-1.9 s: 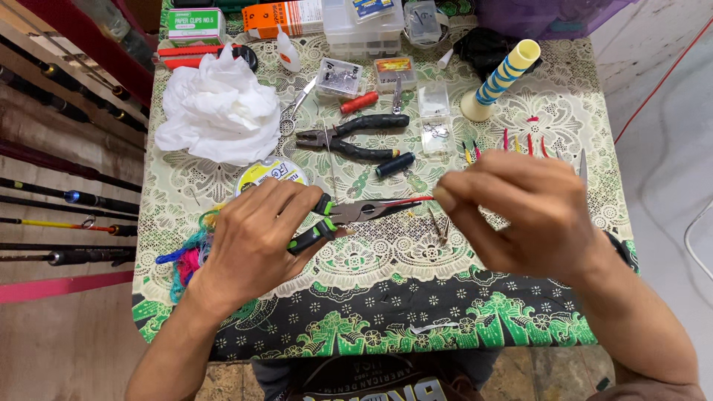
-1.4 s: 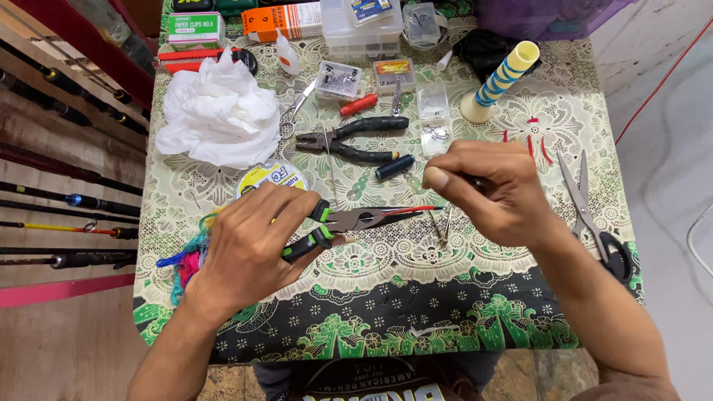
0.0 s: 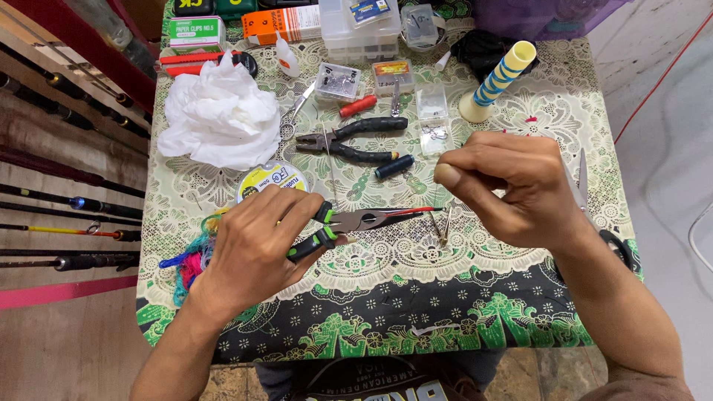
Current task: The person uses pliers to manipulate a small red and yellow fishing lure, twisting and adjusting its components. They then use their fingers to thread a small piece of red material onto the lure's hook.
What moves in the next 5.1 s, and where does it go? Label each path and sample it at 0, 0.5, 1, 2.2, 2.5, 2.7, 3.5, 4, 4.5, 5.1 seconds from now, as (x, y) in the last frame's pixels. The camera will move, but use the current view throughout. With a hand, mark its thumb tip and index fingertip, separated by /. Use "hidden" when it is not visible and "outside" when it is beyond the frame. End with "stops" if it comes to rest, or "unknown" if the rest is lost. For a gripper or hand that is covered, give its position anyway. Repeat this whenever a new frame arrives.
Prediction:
green and black needle-nose pliers: (341, 225) (340, 222) (329, 208) (335, 219) (332, 209) (334, 210) (341, 231) (337, 216) (344, 211) (347, 218)
small red and yellow fishing lure: (416, 211) (415, 208) (403, 185) (409, 202) (404, 186) (406, 189) (416, 224) (413, 195) (417, 186) (414, 179)
left hand: (340, 237)/(317, 206) (341, 238)/(317, 200) (337, 226)/(305, 188) (340, 233)/(312, 199) (336, 226)/(307, 191) (339, 223)/(309, 196) (344, 250)/(322, 210) (346, 232)/(316, 196) (352, 228)/(328, 194) (353, 247)/(324, 230)
right hand: (440, 169)/(439, 174) (436, 170)/(432, 179) (418, 213)/(411, 216) (427, 199)/(417, 203) (420, 218)/(419, 221) (430, 216)/(429, 219) (441, 205)/(433, 211) (456, 203)/(433, 186) (443, 183)/(438, 184) (438, 172)/(429, 171)

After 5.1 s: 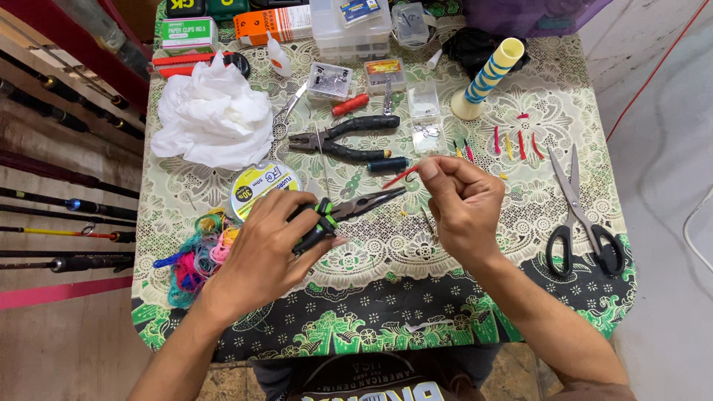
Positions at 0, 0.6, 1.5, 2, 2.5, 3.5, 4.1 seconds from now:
green and black needle-nose pliers: (335, 215) (338, 262) (322, 261) stops
small red and yellow fishing lure: (402, 176) (414, 191) (401, 204) (402, 207) (398, 207) (390, 204) (387, 211)
left hand: (342, 244)/(314, 228) (359, 313)/(331, 264) (393, 207)/(387, 206) (395, 234)/(383, 202) (402, 211)/(406, 212) (394, 210)/(403, 224) (405, 212)/(411, 225)
right hand: (425, 169)/(417, 168) (438, 185)/(436, 180) (412, 200)/(407, 201) (430, 198)/(424, 201) (422, 196)/(419, 194) (408, 202)/(407, 214) (413, 206)/(410, 219)

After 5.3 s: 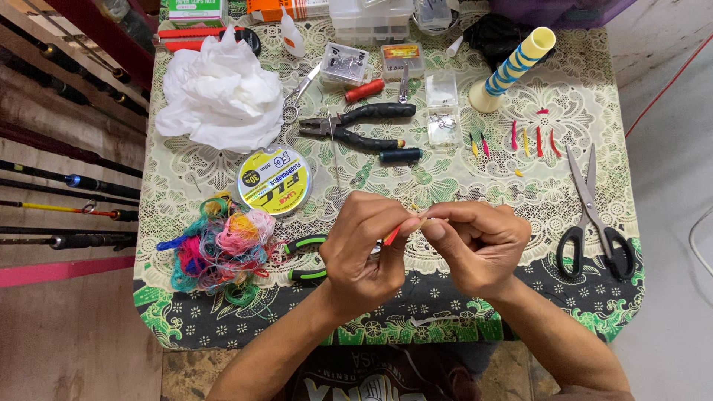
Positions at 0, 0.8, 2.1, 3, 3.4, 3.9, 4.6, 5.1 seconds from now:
small red and yellow fishing lure: (399, 228) (397, 193) (405, 205) (417, 191) (423, 182) (417, 194) (411, 205) (415, 182)
left hand: (415, 217)/(416, 217) (411, 196)/(419, 200) (382, 186)/(390, 206) (389, 170)/(397, 187) (411, 195)/(417, 206) (397, 192)/(403, 194) (404, 192)/(406, 187) (414, 198)/(415, 193)
right hand: (425, 225)/(425, 214) (423, 203)/(417, 206) (428, 209)/(424, 209) (440, 197)/(434, 206) (446, 189)/(441, 197) (439, 199)/(432, 194) (427, 207)/(416, 199) (435, 191)/(432, 190)

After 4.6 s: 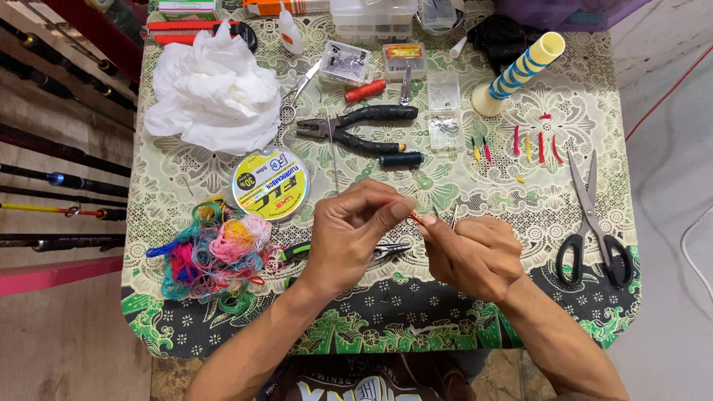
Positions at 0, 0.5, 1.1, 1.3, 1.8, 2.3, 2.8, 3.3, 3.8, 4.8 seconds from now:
small red and yellow fishing lure: (417, 218) (421, 194) (407, 201) (406, 202) (402, 203) (400, 210) (399, 214) (403, 203) (422, 215) (420, 217)
left hand: (410, 205)/(412, 199) (420, 210)/(421, 204) (419, 211)/(424, 221) (413, 211)/(421, 220) (411, 212)/(418, 219) (404, 216)/(405, 217) (403, 216)/(399, 219) (402, 207)/(404, 210) (420, 223)/(425, 226) (424, 228)/(428, 231)
right hand: (434, 221)/(423, 213) (441, 204)/(438, 202) (432, 209)/(430, 202) (432, 211)/(430, 201) (448, 215)/(425, 199) (431, 222)/(417, 217) (427, 226)/(415, 223) (430, 226)/(423, 230) (456, 199)/(443, 209) (446, 191)/(440, 202)

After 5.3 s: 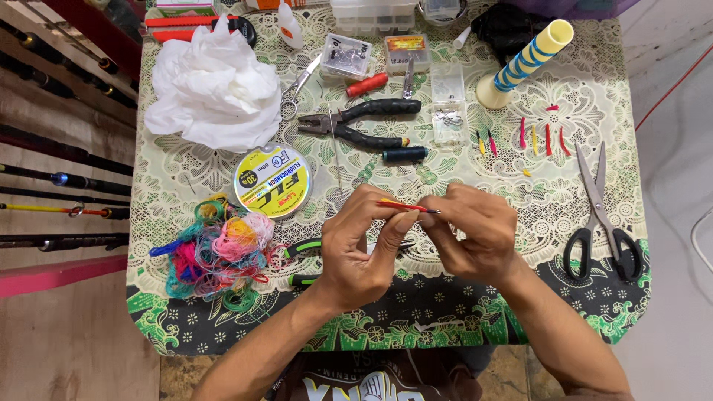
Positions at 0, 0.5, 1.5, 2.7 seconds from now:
right hand: (420, 212)/(409, 214) (436, 235)/(431, 243) (414, 226)/(412, 233) (421, 214)/(416, 222)

